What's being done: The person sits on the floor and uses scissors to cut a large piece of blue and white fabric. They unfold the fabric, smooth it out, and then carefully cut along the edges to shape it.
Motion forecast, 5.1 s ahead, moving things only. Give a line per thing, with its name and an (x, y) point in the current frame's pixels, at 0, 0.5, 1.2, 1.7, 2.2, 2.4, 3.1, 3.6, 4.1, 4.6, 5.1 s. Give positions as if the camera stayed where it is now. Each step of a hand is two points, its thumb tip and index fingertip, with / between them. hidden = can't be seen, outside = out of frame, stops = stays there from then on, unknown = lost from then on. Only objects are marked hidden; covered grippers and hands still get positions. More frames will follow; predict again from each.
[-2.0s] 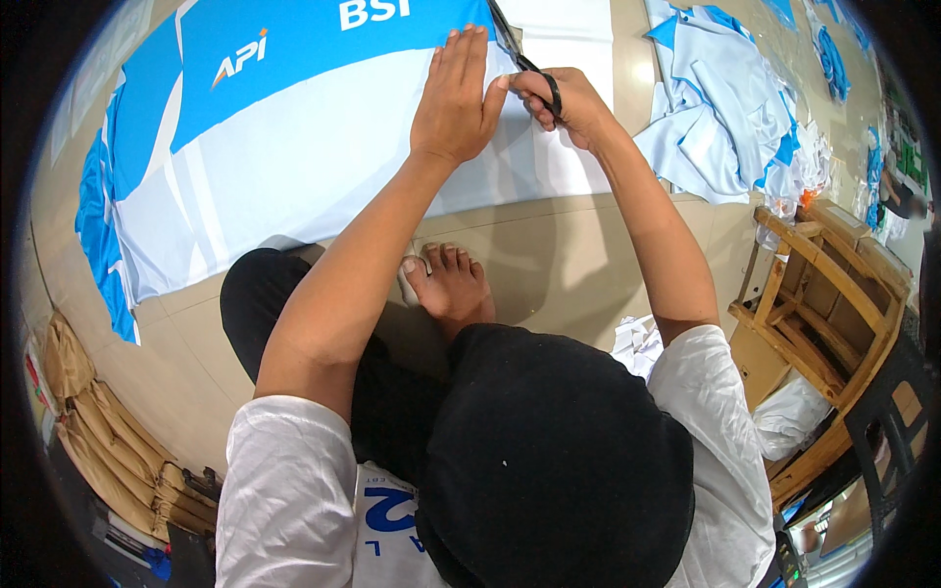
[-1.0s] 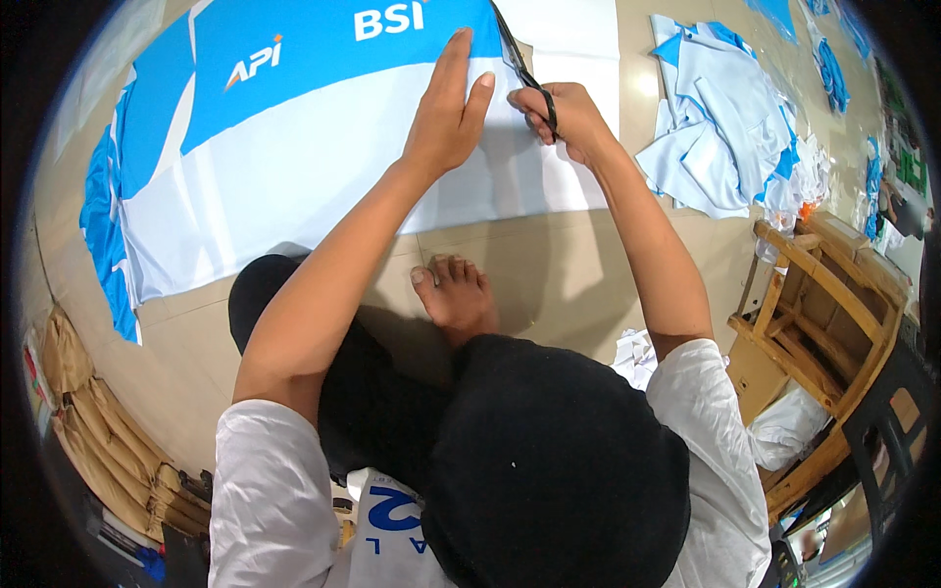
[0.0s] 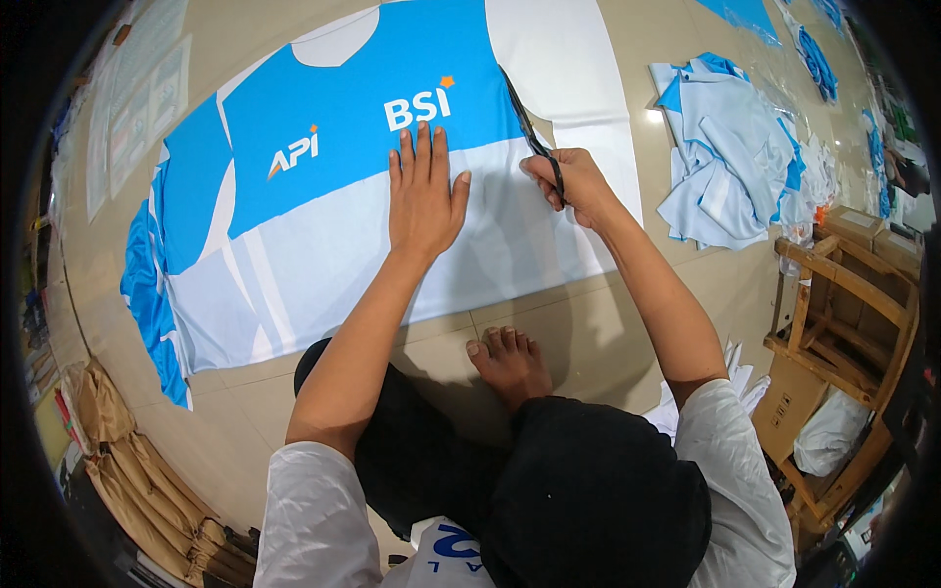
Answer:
black scissors: (534, 143) (529, 134) (526, 131) (522, 122) (520, 121) (519, 120) (513, 108) (509, 97) (505, 96) (502, 81) (501, 80)
right hand: (527, 164)/(545, 180) (520, 156)/(540, 171) (515, 153)/(532, 166) (509, 142)/(527, 157) (508, 143)/(526, 153) (505, 143)/(524, 153) (498, 127)/(513, 139) (493, 115)/(507, 130) (487, 112)/(500, 125) (483, 97)/(499, 111) (483, 96)/(497, 108)

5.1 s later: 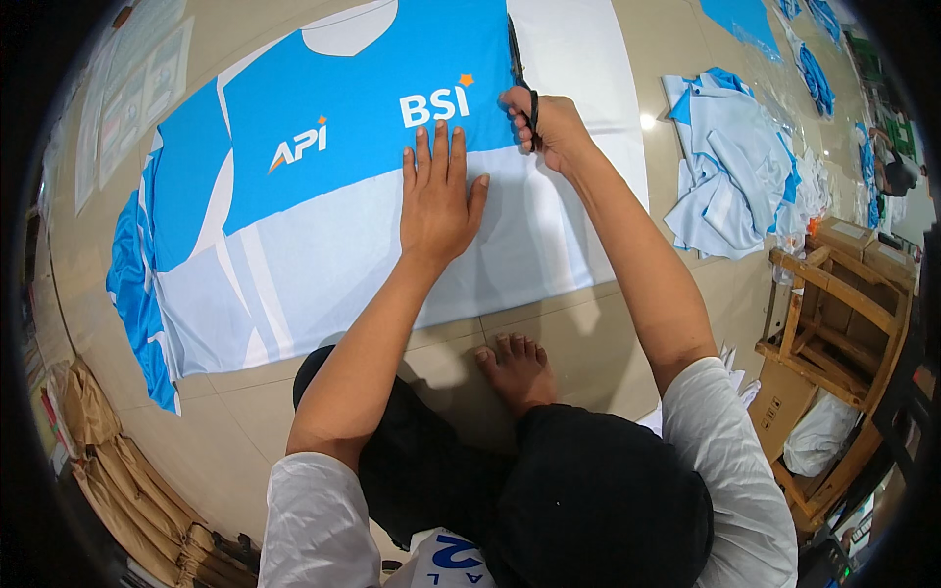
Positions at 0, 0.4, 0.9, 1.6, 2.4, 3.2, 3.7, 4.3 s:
black scissors: (520, 82) (519, 69) (519, 69) (517, 58) (516, 48) (560, 13) (640, 227) (710, 443)
blue and white printed jersey fabric: (341, 196) hidden hidden hidden hidden (339, 195) (343, 190) (309, 204)
white fabric offcut strip: (604, 115) (604, 115) (604, 115) (604, 115) (604, 115) (599, 123) (624, 255) (668, 408)
right hand: (502, 97)/(515, 111) (499, 82)/(513, 97) (498, 82)/(510, 94) (494, 72)/(507, 83) (493, 57)/(507, 68) (540, 39)/(569, 51) (632, 250)/(646, 250) (706, 445)/(713, 442)

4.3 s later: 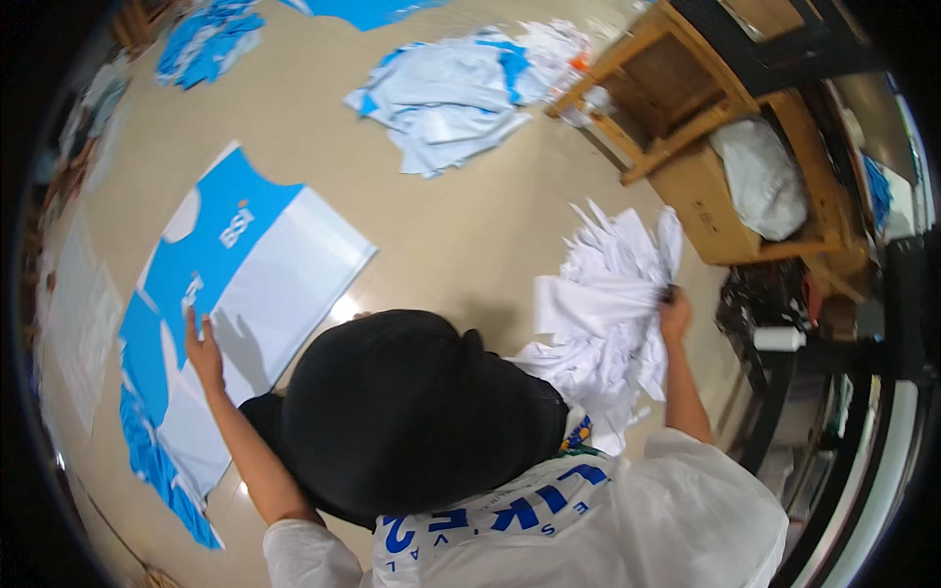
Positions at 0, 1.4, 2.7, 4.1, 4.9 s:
black scissors: (666, 295) (371, 247) (359, 190) (352, 278) (357, 283)
blue and white printed jersey fabric: (218, 323) (205, 349) (219, 342) (234, 340) (238, 331)
left hand: (210, 312)/(195, 301) (204, 407)/(185, 395) (196, 379)/(176, 368) (184, 375)/(164, 366) (205, 325)/(187, 312)
right hand: (664, 301)/(669, 293) (382, 274)/(399, 273) (373, 210)/(383, 187) (358, 299)/(374, 277) (363, 305)/(378, 282)

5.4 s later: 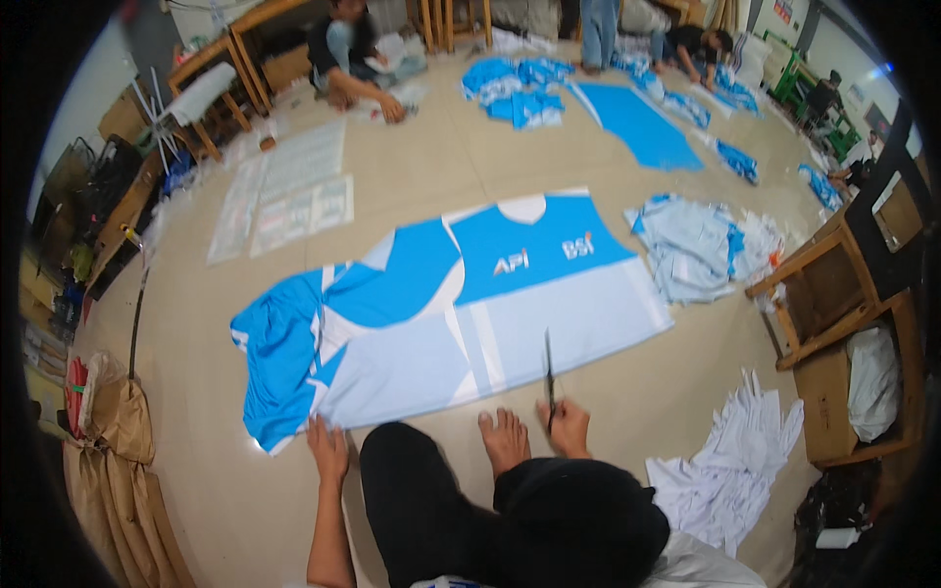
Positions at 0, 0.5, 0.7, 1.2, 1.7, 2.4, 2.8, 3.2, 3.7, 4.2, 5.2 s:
black scissors: (550, 382) (535, 447) (527, 441) (514, 450) (508, 450) (501, 437) (497, 433) (496, 433) (498, 434) (498, 431) (493, 420)
blue and white printed jersey fabric: (448, 309) (445, 319) (444, 309) (446, 324) (444, 327) (441, 331) hidden hidden hidden hidden hidden
left hand: (338, 429)/(318, 416) (412, 387)/(393, 364) (439, 362)/(417, 339) (416, 360)/(391, 341) unknown
right hand: (539, 403)/(554, 417) (526, 459)/(541, 476) (527, 464)/(538, 481) (510, 466)/(520, 483) (505, 467)/(514, 484) (496, 453)/(503, 471) (491, 450)/(500, 467) (489, 449)/(498, 467) (493, 453)/(503, 468) (496, 452)/(505, 465) (489, 439)/(501, 454)

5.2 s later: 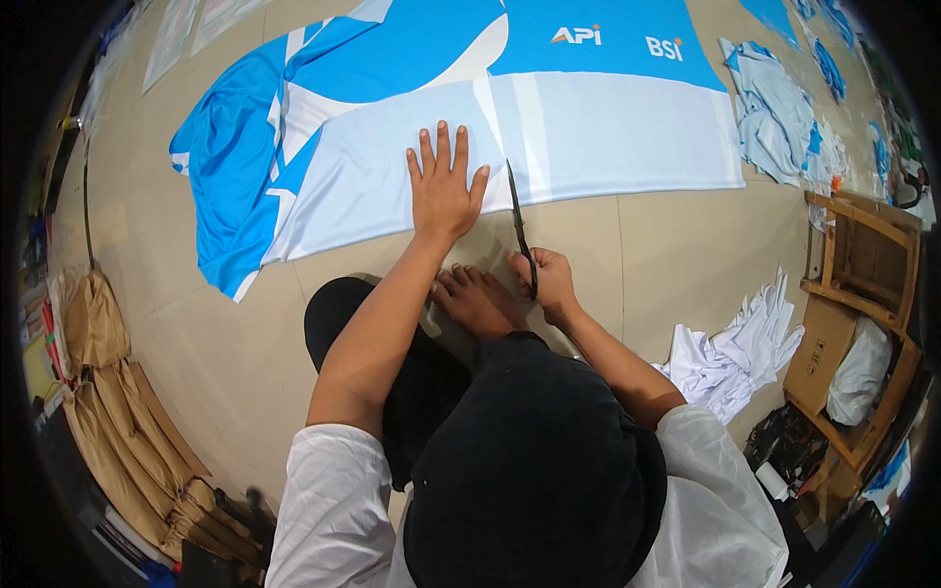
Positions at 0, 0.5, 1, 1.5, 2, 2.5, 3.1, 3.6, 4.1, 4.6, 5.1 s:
black scissors: (519, 228) (518, 221) (516, 209) (517, 207) (513, 191) (512, 183) (511, 177) (509, 166) (508, 154) (506, 146) (504, 144)
right hand: (511, 254)/(524, 275) (508, 247)/(522, 268) (506, 234)/(519, 254) (505, 232)/(519, 251) (504, 216)/(519, 237) (503, 211)/(517, 229) (501, 199)/(516, 219) (497, 188)/(512, 207) (497, 176)/(510, 195) (496, 170)/(508, 186) (491, 169)/(503, 181)

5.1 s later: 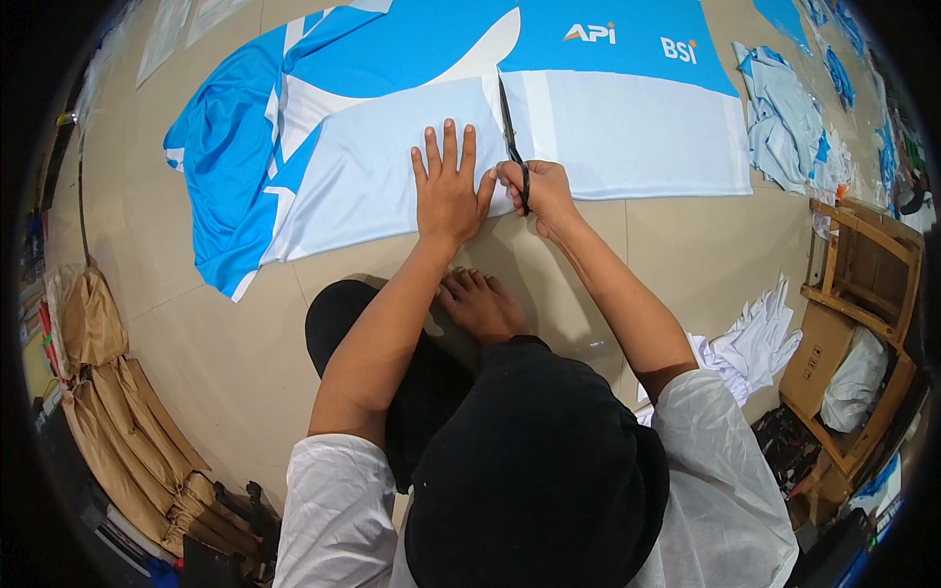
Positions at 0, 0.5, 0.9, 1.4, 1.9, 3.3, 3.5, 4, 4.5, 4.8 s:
black scissors: (513, 144) (509, 138) (511, 143) (509, 139) (511, 134) (623, 126) (631, 137) (660, 140) (664, 165) (632, 174)
blue and white printed jersey fabric: (468, 96) (467, 94) (466, 94) hidden hidden (471, 94) (467, 110) (477, 126) stops
left hand: (491, 170)/(470, 128) (448, 108)/(427, 73) (424, 98)/(403, 63) unknown
right hand: (499, 169)/(510, 182) (497, 164)/(511, 180) (498, 166)/(513, 184) (498, 164)/(511, 181) (501, 158)/(513, 174) (603, 148)/(640, 143) (613, 157)/(650, 146) (640, 160)/(675, 154) (642, 181)/(678, 183) (612, 192)/(644, 185)

